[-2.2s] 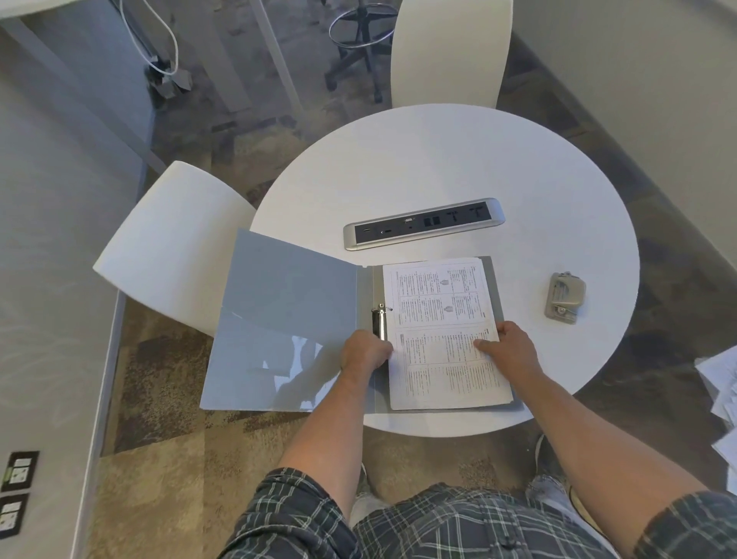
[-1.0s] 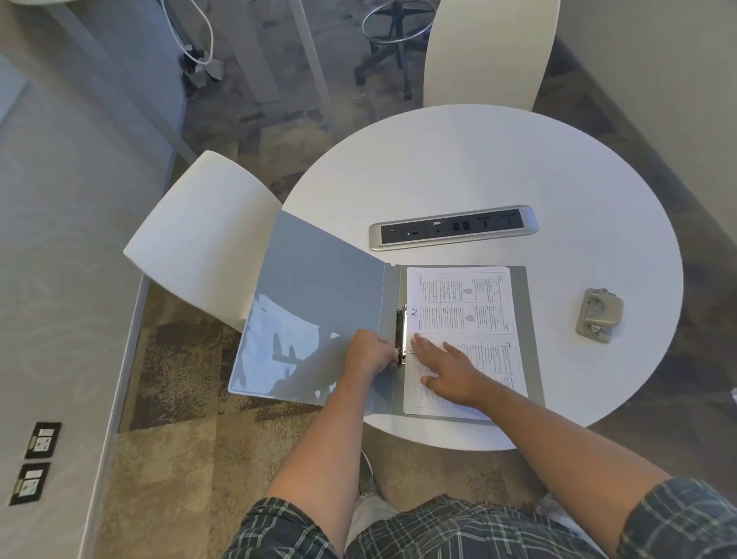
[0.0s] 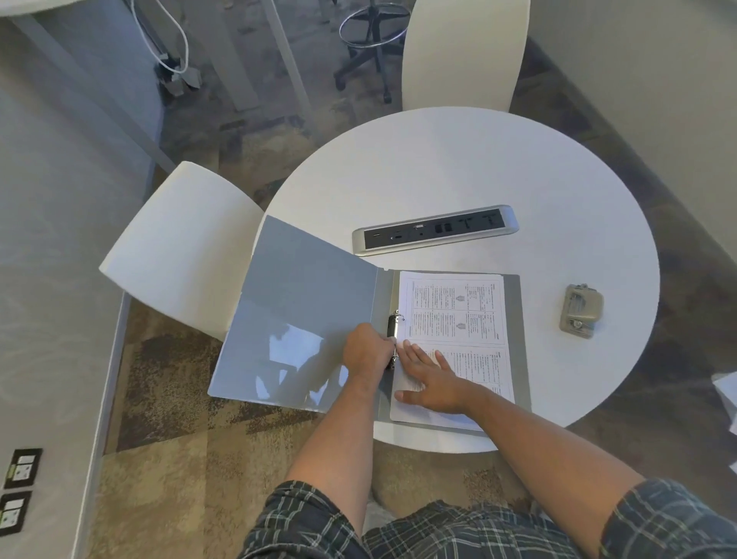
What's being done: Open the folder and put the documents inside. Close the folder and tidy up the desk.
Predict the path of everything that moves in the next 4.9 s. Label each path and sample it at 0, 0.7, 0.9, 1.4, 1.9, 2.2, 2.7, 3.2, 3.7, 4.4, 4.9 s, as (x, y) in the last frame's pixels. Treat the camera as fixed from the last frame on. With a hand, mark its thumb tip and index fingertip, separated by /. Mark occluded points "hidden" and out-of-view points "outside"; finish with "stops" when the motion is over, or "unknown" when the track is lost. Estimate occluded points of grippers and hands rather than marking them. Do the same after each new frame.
stack of printed documents: (453, 348) (453, 348) (453, 347) (455, 349) (455, 352) (455, 353) (455, 353) (454, 353) (435, 337) (368, 346) (355, 339)
left hand: (393, 339)/(386, 347) (390, 345)/(389, 341) (391, 343)/(386, 329) (398, 346)/(393, 347) (394, 348)/(400, 341) (384, 352)/(392, 345) (390, 351)/(393, 352) (403, 352)/(394, 352) (426, 324)/(405, 330) (348, 332)/(350, 331) (311, 337)/(318, 329)
right hand: (396, 393)/(398, 345) (396, 394)/(400, 346) (395, 393)/(400, 345) (398, 395)/(406, 339) (433, 359)/(451, 322) (464, 361)/(511, 347) (474, 359)/(513, 352) (473, 364)/(496, 353) (430, 327)/(431, 324) (375, 345)/(361, 326) (396, 377)/(393, 331)

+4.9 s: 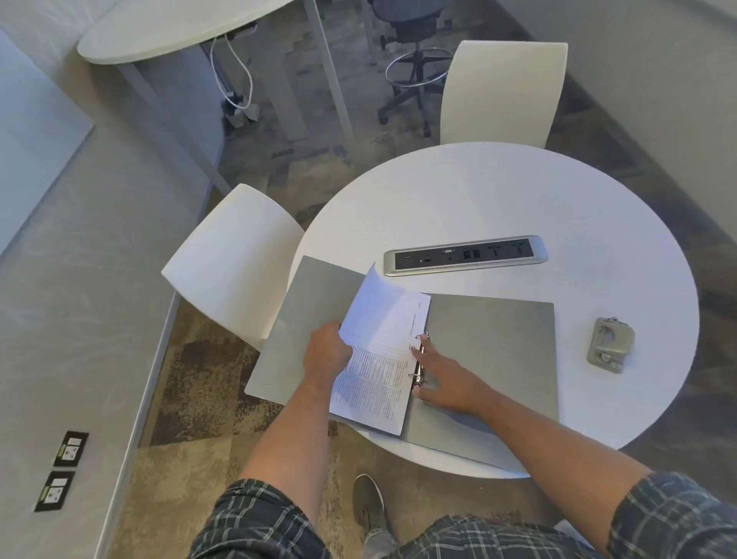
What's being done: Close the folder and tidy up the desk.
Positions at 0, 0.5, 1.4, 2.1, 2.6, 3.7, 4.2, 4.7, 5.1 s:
stack of printed documents: (379, 352) (377, 354) (422, 342) (477, 377) (489, 377) stops
left hand: (339, 346)/(345, 339) (337, 350)/(340, 344) (432, 340)/(429, 334) (477, 365)/(474, 366) (423, 372)/(421, 377) (425, 371)/(422, 366) (437, 360)/(426, 349) (440, 369)/(435, 374) (430, 373)/(422, 382)
right hand: (416, 392)/(416, 348) (418, 397)/(411, 358) (447, 339)/(434, 346) (518, 371)/(521, 367) (534, 366)/(544, 343) (448, 409)/(434, 369) (453, 410)/(444, 350) (452, 401)/(438, 361) (431, 391)/(438, 365)

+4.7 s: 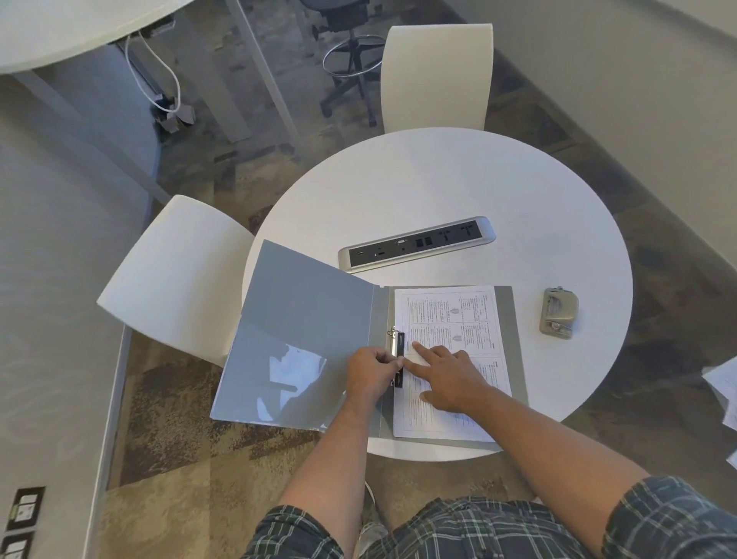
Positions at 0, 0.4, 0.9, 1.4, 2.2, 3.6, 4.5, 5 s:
grey ring binder: (378, 357) (378, 355) (378, 359) (377, 360) (378, 365) (454, 353) (447, 356) (443, 356)
left hand: (404, 361)/(400, 367) (395, 367)/(388, 377) (396, 370)/(387, 382) (399, 368)/(389, 381) (294, 295)/(240, 276) (419, 391)/(403, 325) (423, 440)/(390, 346) (419, 435)/(390, 346)
right hand: (420, 391)/(402, 354) (398, 384)/(402, 357) (403, 382)/(405, 348) (404, 372)/(401, 337) (408, 390)/(403, 343) (492, 321)/(495, 320) (476, 374)/(479, 333) (476, 375)/(474, 331)

